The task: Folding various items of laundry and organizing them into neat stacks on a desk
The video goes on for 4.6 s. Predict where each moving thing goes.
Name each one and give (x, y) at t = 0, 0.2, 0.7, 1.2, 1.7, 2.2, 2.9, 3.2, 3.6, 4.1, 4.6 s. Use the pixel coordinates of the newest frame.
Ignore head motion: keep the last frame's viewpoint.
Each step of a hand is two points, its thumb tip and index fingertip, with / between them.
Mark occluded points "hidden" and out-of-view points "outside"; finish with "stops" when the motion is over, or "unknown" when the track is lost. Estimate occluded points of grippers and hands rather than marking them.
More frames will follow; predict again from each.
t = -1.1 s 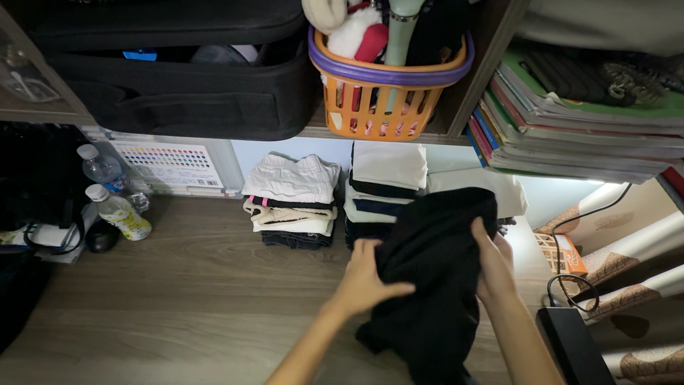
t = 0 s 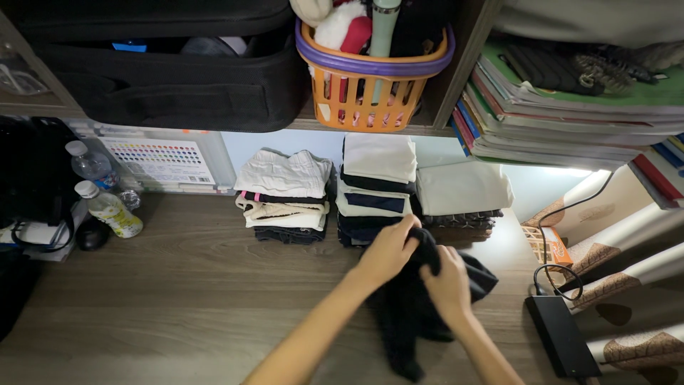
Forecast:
black printed T-shirt: (417, 299) (402, 289) (401, 276) (395, 265) (389, 294) (370, 323) (372, 340) (367, 331) (356, 320) (356, 320) (354, 309)
left hand: (413, 239)/(419, 231) (399, 249)/(399, 226) (322, 204)/(328, 194) (292, 200)/(288, 200) (252, 213)/(268, 210) (309, 283)/(307, 285) (252, 265)/(268, 259) (314, 290)/(307, 274) (307, 301)/(295, 276) (300, 291)/(288, 269) (207, 292)/(190, 278)
right hand: (427, 268)/(432, 258) (458, 259)/(460, 253) (482, 242)/(479, 227) (493, 254)/(493, 233) (525, 242)/(510, 238) (432, 292)/(434, 295) (475, 293)/(475, 294) (421, 303)/(435, 281) (421, 307)/(423, 284) (406, 313)/(416, 287) (405, 299)/(413, 275)

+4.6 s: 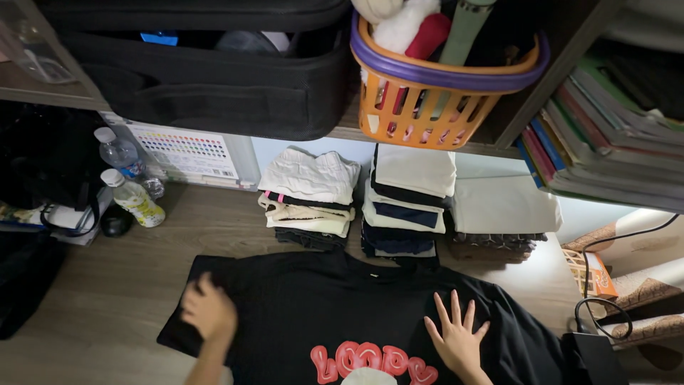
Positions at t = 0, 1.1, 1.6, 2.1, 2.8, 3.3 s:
black printed T-shirt: (371, 325) (385, 333) (368, 334) (358, 332) stops
left hand: (221, 290)/(206, 275) (306, 295)/(313, 283) (303, 307)/(300, 280) (290, 306)/(287, 278) (313, 311)/(308, 284) (315, 306)/(310, 280)
right hand: (426, 321)/(437, 295) (427, 320)/(436, 295) (512, 320)/(505, 304) (538, 351)/(549, 356) (452, 309)/(446, 308) (435, 328)/(433, 310)

